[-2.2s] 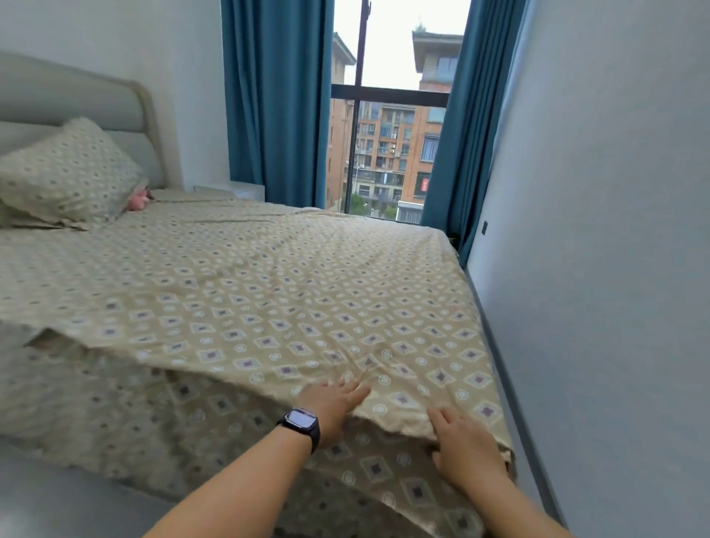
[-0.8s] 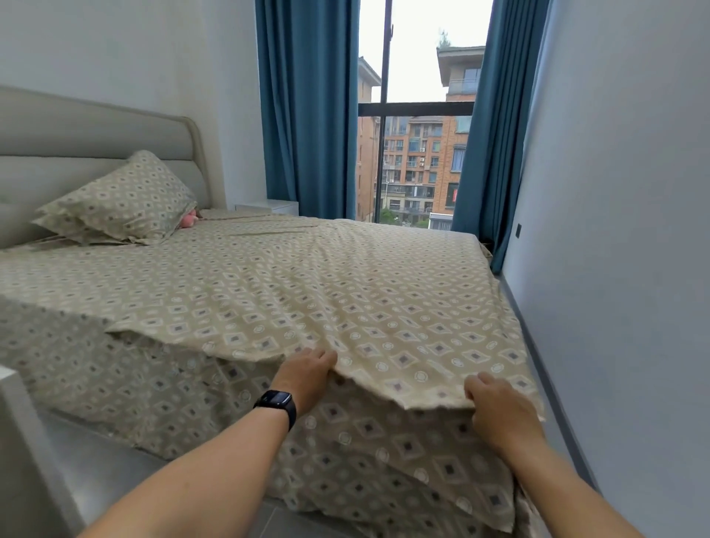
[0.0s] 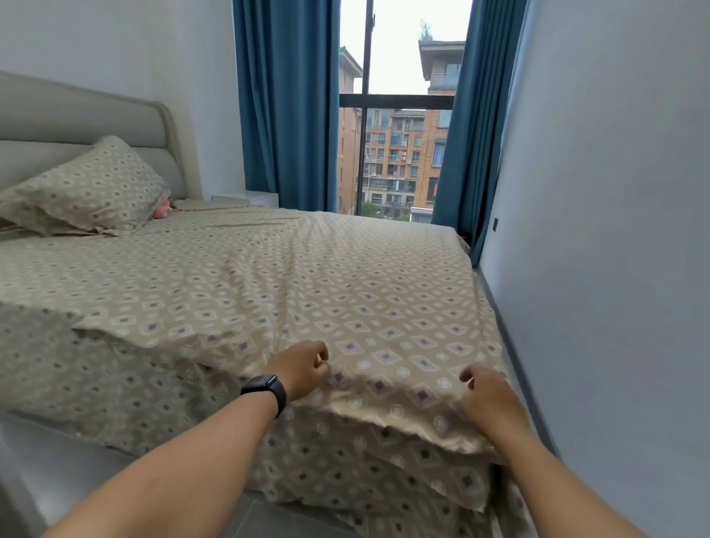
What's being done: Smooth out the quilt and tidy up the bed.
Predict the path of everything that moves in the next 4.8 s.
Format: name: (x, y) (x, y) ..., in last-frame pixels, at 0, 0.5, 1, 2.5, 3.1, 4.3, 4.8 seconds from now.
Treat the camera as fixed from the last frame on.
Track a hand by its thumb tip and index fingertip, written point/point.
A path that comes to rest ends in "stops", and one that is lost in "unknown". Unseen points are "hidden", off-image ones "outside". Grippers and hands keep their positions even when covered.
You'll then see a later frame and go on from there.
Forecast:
left hand: (325, 363)/(327, 361) (379, 425)/(389, 383) (392, 391)/(394, 388) (387, 409)/(383, 406) (380, 392)/(385, 387) (347, 385)/(351, 389) (388, 413)/(367, 420)
right hand: (473, 390)/(461, 381) (500, 394)/(503, 414) (532, 418)/(530, 433) (528, 484)/(530, 484) (501, 425)/(510, 432) (554, 449)/(549, 458) (511, 419)/(521, 406)

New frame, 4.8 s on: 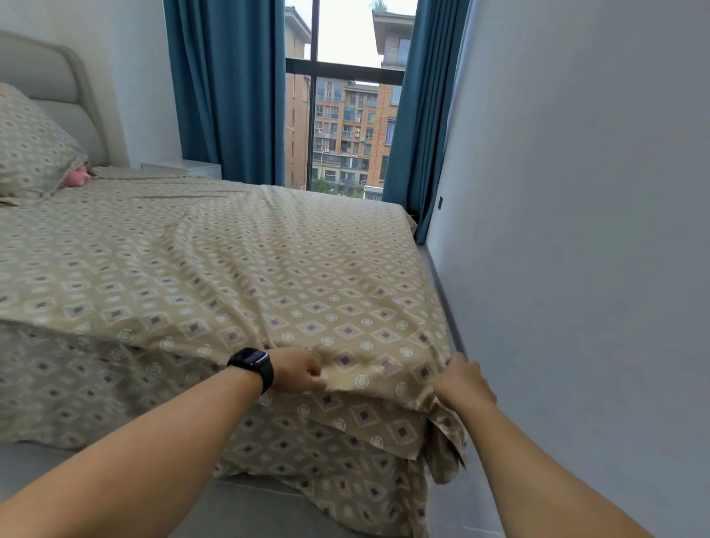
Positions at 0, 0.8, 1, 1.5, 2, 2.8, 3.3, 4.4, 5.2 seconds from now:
beige diamond-patterned quilt: (283, 264) (292, 242) (292, 242) (292, 242) (292, 242) (292, 242) (256, 240) (259, 240) (294, 295)
left hand: (327, 380)/(307, 388) outside outside outside outside (41, 283)/(29, 285) outside outside (261, 26)/(266, 38)
right hand: (439, 376)/(448, 365) outside outside outside (107, 32)/(124, 61) (100, 213)/(101, 222) (98, 221)/(99, 230) (99, 210)/(100, 220) (283, 15)/(281, 31)

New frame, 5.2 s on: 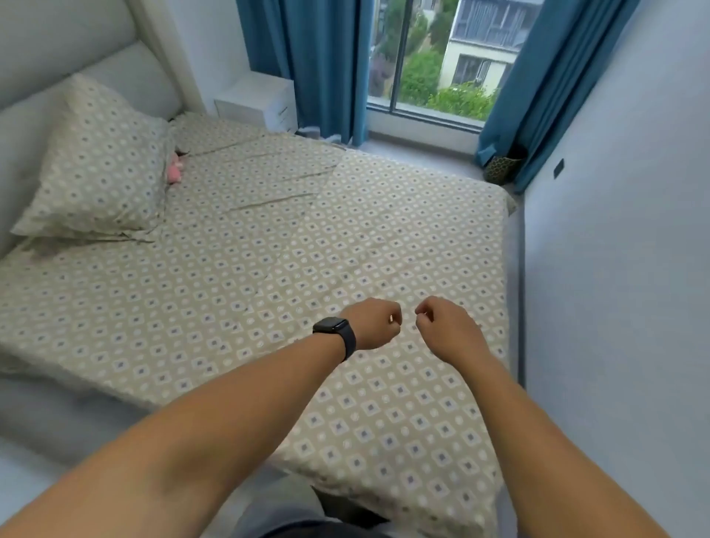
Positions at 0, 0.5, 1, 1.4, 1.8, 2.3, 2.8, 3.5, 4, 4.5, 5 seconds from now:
left hand: (396, 320)/(398, 324) (604, 330)/(602, 331) (685, 341)/(678, 339) (583, 307)/(573, 305) (518, 286)/(503, 280) (557, 273)/(545, 271) (537, 164)/(526, 166) (533, 91)/(526, 94) (536, 45)/(532, 49) (512, 6)/(509, 8) (491, 2)/(489, 6)
right hand: (421, 313)/(416, 311) (660, 339)/(647, 335) outside/(708, 332) (610, 280)/(591, 281) (509, 243)/(498, 247) (531, 226)/(522, 232) (520, 143)/(511, 149) (532, 81)/(525, 87) (536, 45)/(530, 51) outside/(510, 2) outside

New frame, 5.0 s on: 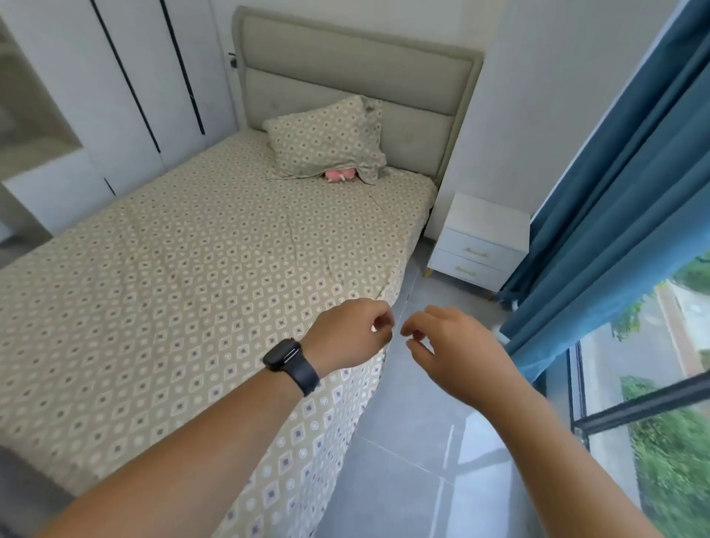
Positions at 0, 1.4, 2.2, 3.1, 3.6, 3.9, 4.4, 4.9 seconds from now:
beige diamond-patterned quilt: (139, 361) (139, 361) (139, 361) (139, 361) (139, 361) (326, 305) (331, 319) (333, 326)
beige diamond-patterned bed sheet: (272, 216) (272, 216) (330, 215) (335, 214) (338, 211) (303, 251) stops
left hand: (388, 325)/(391, 328) (405, 204)/(405, 207) (395, 262)/(381, 263) (402, 269)/(404, 268) (391, 297)/(387, 304) (384, 300)/(379, 297) (391, 318)/(392, 318) (383, 309)/(381, 308)
right hand: (411, 338)/(401, 333) (411, 187)/(408, 192) (407, 248)/(397, 247) (410, 245)/(410, 244) (395, 263)/(391, 263) (389, 280)/(386, 279) (372, 287)/(378, 285) (373, 286)/(377, 286)

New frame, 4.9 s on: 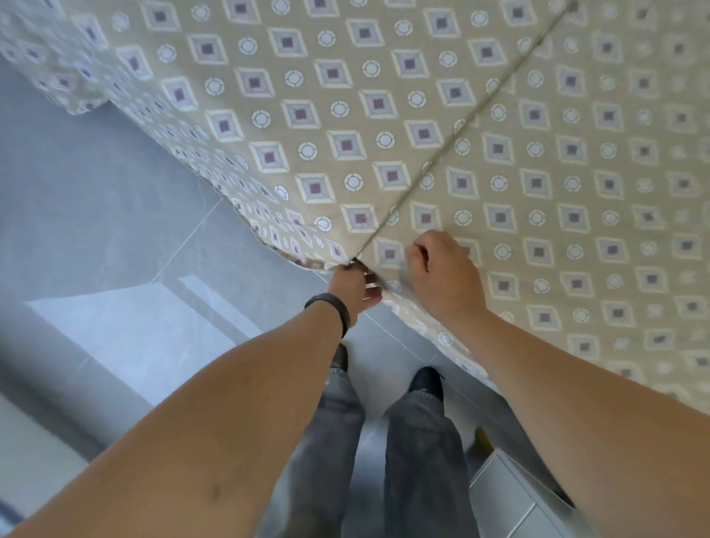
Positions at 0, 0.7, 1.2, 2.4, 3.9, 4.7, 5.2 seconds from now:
beige diamond-patterned quilt: (300, 72) outside stops
beige diamond-patterned bed sheet: (599, 189) (605, 202) (617, 191) (674, 254) (687, 262) outside outside
left hand: (365, 270)/(376, 270) (584, 424)/(577, 407) (700, 522)/outside outside outside unknown
right hand: (417, 247)/(419, 260) (686, 498)/(685, 508) outside outside outside unknown

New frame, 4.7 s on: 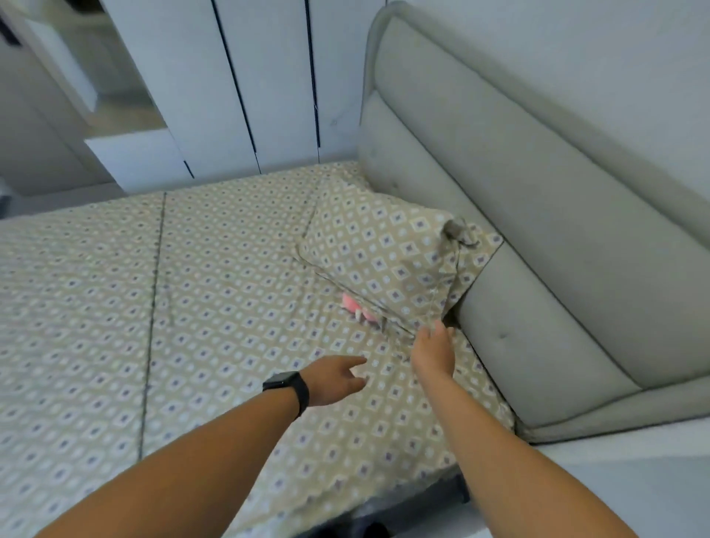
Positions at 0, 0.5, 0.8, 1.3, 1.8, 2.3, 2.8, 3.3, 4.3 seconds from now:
beige diamond-patterned bed sheet: (266, 316) (266, 316) (266, 316) (269, 352) (270, 349) (271, 349) (280, 366) (286, 374) (328, 357)
left hand: (367, 379)/(366, 359) (300, 375)/(304, 366) (313, 391)/(315, 386) (349, 438)/(353, 440) (355, 455)/(357, 445) (357, 449)/(357, 445) (346, 520)/(350, 487) (362, 508)/(368, 495) (401, 443)/(418, 391)
right hand: (429, 327)/(437, 320) (378, 341)/(374, 345) (356, 360)/(355, 361) (398, 417)/(387, 412) (399, 443)/(395, 427) (410, 434)/(400, 431) (396, 470)/(393, 453) (436, 469)/(425, 470) (461, 414)/(461, 419)

